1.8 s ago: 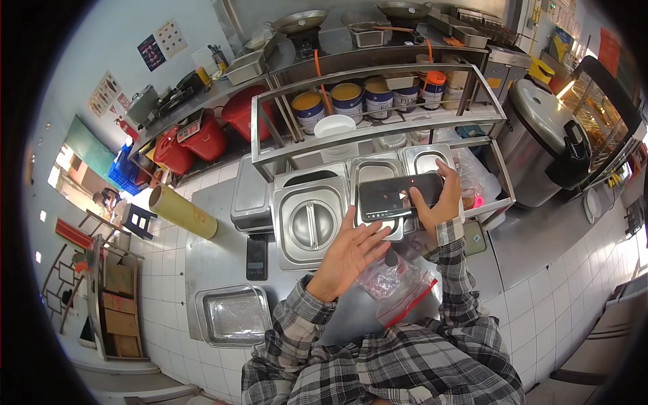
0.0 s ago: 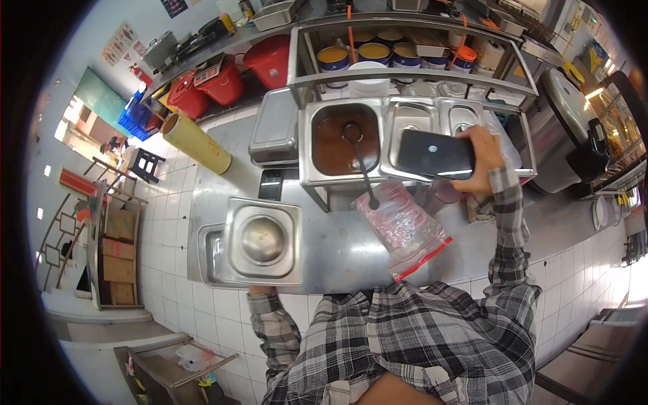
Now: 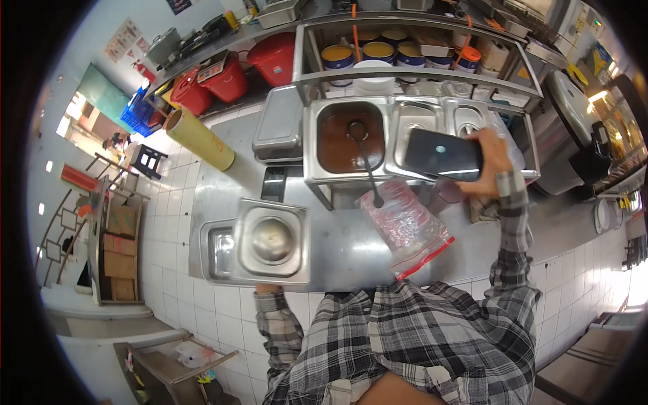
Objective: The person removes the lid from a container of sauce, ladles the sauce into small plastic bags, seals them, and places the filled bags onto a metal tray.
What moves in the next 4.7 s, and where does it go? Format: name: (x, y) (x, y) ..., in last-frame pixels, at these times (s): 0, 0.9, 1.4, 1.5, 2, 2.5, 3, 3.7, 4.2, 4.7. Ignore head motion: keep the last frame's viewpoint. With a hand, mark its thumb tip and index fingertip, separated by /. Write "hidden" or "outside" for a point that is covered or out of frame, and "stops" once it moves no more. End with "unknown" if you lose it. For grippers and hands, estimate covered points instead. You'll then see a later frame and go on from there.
black smartphone: (442, 155) (400, 225) (398, 230) (399, 228) (398, 225) (398, 225) (398, 225) (396, 226) (395, 229) (395, 232)
square steel lid: (272, 241) (281, 193) (290, 198) (290, 198) (298, 195) stops
left hand: (290, 259)/(279, 241) (248, 206)/(273, 191) (266, 219)/(277, 216) (271, 220)/(278, 217) (393, 255)/(389, 247) (409, 272)/(406, 261) (408, 264)/(406, 262) (357, 218)/(357, 206) (358, 218)/(359, 202) (358, 215)/(355, 216)
right hand: (465, 179)/(471, 137) (410, 244)/(424, 216) (409, 250)/(426, 215) (419, 246)/(439, 221) (435, 256)/(433, 251) (429, 253)/(425, 252) (420, 258)/(438, 247) (419, 251)/(428, 234) (398, 251)/(426, 226) (420, 255)/(428, 245)

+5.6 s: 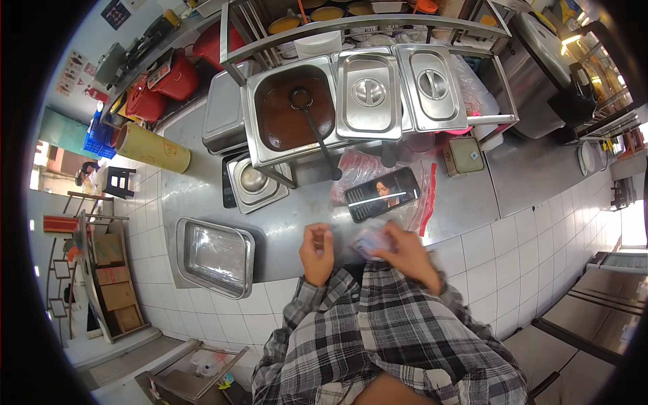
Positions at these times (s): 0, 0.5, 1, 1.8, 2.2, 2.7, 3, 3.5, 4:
labelled packet of small bags: (371, 242) (349, 254) (351, 255) (345, 258) (333, 267) (290, 276) (271, 297) (293, 287) (298, 277)
left hand: (329, 231)/(326, 227) (355, 257)/(346, 259) (349, 260)/(347, 259) (337, 260)/(327, 264) (339, 259)/(332, 259) (289, 241)/(319, 225) (280, 252)/(272, 229) (288, 250)/(279, 226) (301, 245)/(288, 221)
right hand: (372, 251)/(384, 235) (359, 259)/(359, 243) (352, 269)/(352, 243) (370, 254)/(354, 245) (363, 254)/(346, 232) (349, 276)/(336, 272) (350, 272)/(326, 262) (335, 276)/(315, 253) (343, 263)/(317, 238)

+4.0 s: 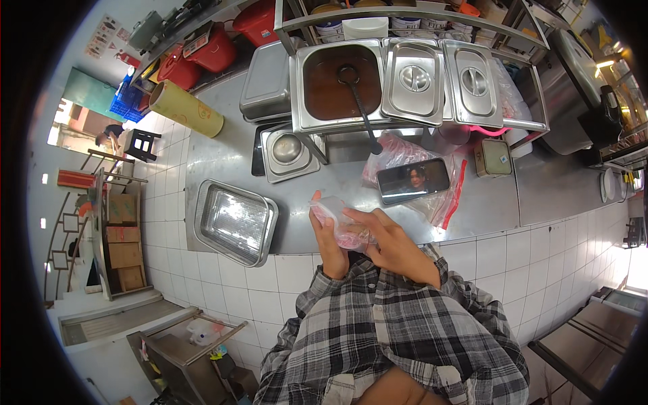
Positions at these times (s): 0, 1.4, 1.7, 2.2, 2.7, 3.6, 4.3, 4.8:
rectangular steel tray: (236, 223) (236, 223) (236, 223) (236, 223) (236, 223) (282, 215) stops
labelled packet of small bags: (341, 224) (392, 223) (415, 224) stops
bundle of small clear bags: hidden (436, 231) (395, 242) (351, 236) (325, 235) (328, 211) (335, 227) (342, 219)
left hand: (328, 217)/(318, 193) (378, 215)/(374, 207) (373, 234)/(379, 220) (347, 221)/(360, 212) (329, 223)/(333, 222) (341, 213)/(322, 209) (355, 226)/(356, 226) (355, 211)/(344, 216)
right hand: (367, 241)/(347, 211) (452, 223)/(457, 204) (410, 229)/(411, 207) (361, 230)/(359, 206) (359, 220)/(361, 206) (377, 230)/(377, 224) (359, 232)/(356, 201) (369, 210)/(360, 195)

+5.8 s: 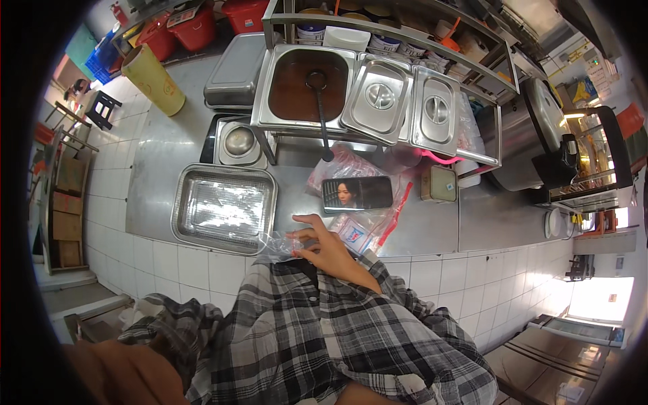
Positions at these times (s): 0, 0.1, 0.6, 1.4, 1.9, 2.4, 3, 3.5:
black ladle: (321, 114) (321, 114) (321, 114) (321, 114) (325, 105) (349, 98) (350, 68) (366, 14)
bundle of small clear bags: hidden hidden hidden (276, 191) (239, 164) (231, 150) (238, 108) (270, 73)
small clear zip bag: (281, 246) (281, 243) (281, 239) (300, 189) (262, 163) (256, 144) (264, 97) (296, 64)
left hand: (256, 311)/(244, 299) (266, 306)/(255, 293) (259, 278)/(250, 254) (299, 214)/(300, 167) (270, 185)/(261, 138) (267, 165)/(254, 125) (271, 107)/(259, 80) (304, 73)/(298, 56)
right hand: (297, 250)/(297, 216) (298, 250)/(296, 217) (292, 252)/(291, 217) (308, 210)/(299, 158) (331, 145)/(318, 129) (383, 85)/(382, 81) (409, 70)/(411, 66) (447, 21)/(445, 18)

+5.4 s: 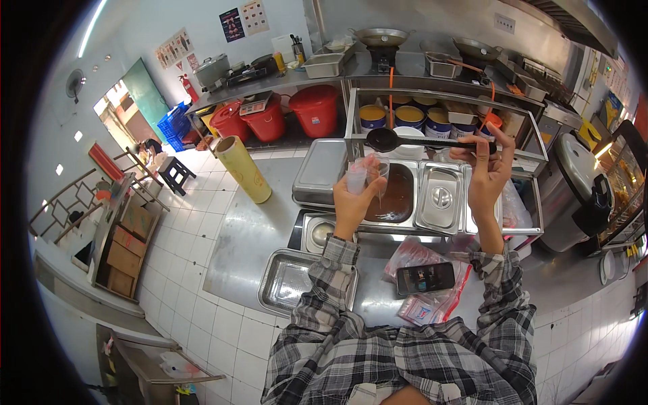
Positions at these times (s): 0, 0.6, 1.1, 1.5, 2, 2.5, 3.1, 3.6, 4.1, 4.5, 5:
black ladle: (423, 143) (415, 184) (407, 213) stops
bundle of small clear bags: (355, 179) (350, 216) (341, 245) (348, 268) (323, 288) (272, 247) (345, 275) (349, 276) (327, 264) (345, 270) (353, 266)
small clear zip bag: (376, 180) (387, 229) (394, 248) (372, 268) (347, 290) (288, 264) (297, 261) stops
small clear zip bag: hidden hidden hidden hidden hidden hidden hidden (365, 264) (382, 265) (366, 267) (373, 259)
left hand: (383, 177)/(372, 158) (365, 208)/(377, 190) (365, 236)/(364, 235) (372, 264)/(371, 259) (335, 284)/(335, 283) (281, 248)/(276, 241) (353, 266)/(366, 266) (363, 272)/(367, 274) (353, 265)/(349, 264) (371, 269)/(365, 268) (370, 260)/(365, 262)
right hand: (484, 139)/(488, 124) (396, 217)/(397, 185) (401, 237)/(404, 216) (384, 261)/(388, 242) (353, 285)/(352, 279) (366, 282)/(362, 271) (356, 285)/(362, 273) (367, 284)/(372, 269) (381, 270)/(389, 259) (375, 270)/(379, 267) (380, 260)/(381, 256)

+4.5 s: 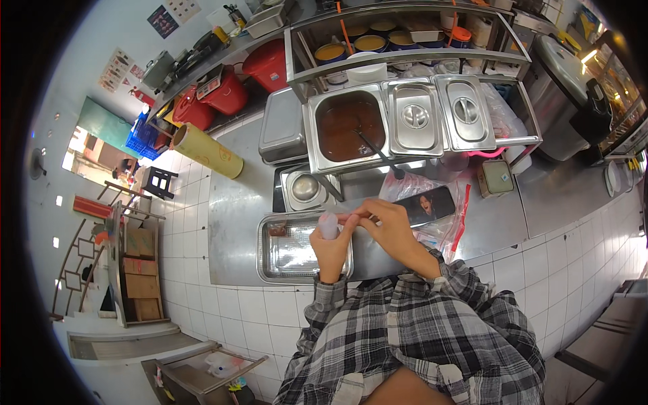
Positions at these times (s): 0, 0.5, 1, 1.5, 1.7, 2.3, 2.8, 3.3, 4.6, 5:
black ladle: (376, 151) (376, 151) (376, 151) (376, 151) (376, 151) (376, 151) (376, 151) (369, 140) (378, 65) (375, 66)
bundle of small clear bags: (328, 225) (333, 220) (329, 194) (344, 194) (333, 186) (358, 191) (349, 185) (314, 192) (316, 130) (315, 118)
small clear zip bag: (348, 217) (351, 207) (350, 187) (372, 196) (371, 189) (384, 184) (375, 180) (334, 184) (333, 118) (335, 109)
left hand: (355, 217)/(350, 217) (349, 209)/(345, 213) (354, 196)/(341, 182) (370, 209)/(362, 165) (359, 189)/(350, 172) (390, 206)/(369, 156) (380, 200)/(365, 157) (350, 200)/(326, 168) (348, 127)/(327, 108) (349, 111)/(322, 89)
right hand: (358, 218)/(362, 213) (359, 207)/(357, 203) (365, 200)/(355, 161) (372, 201)/(360, 175) (379, 191)/(350, 134) (391, 192)/(362, 141) (386, 180)/(366, 144) (391, 152)/(380, 135) (413, 66)/(414, 65) (413, 70)/(416, 66)

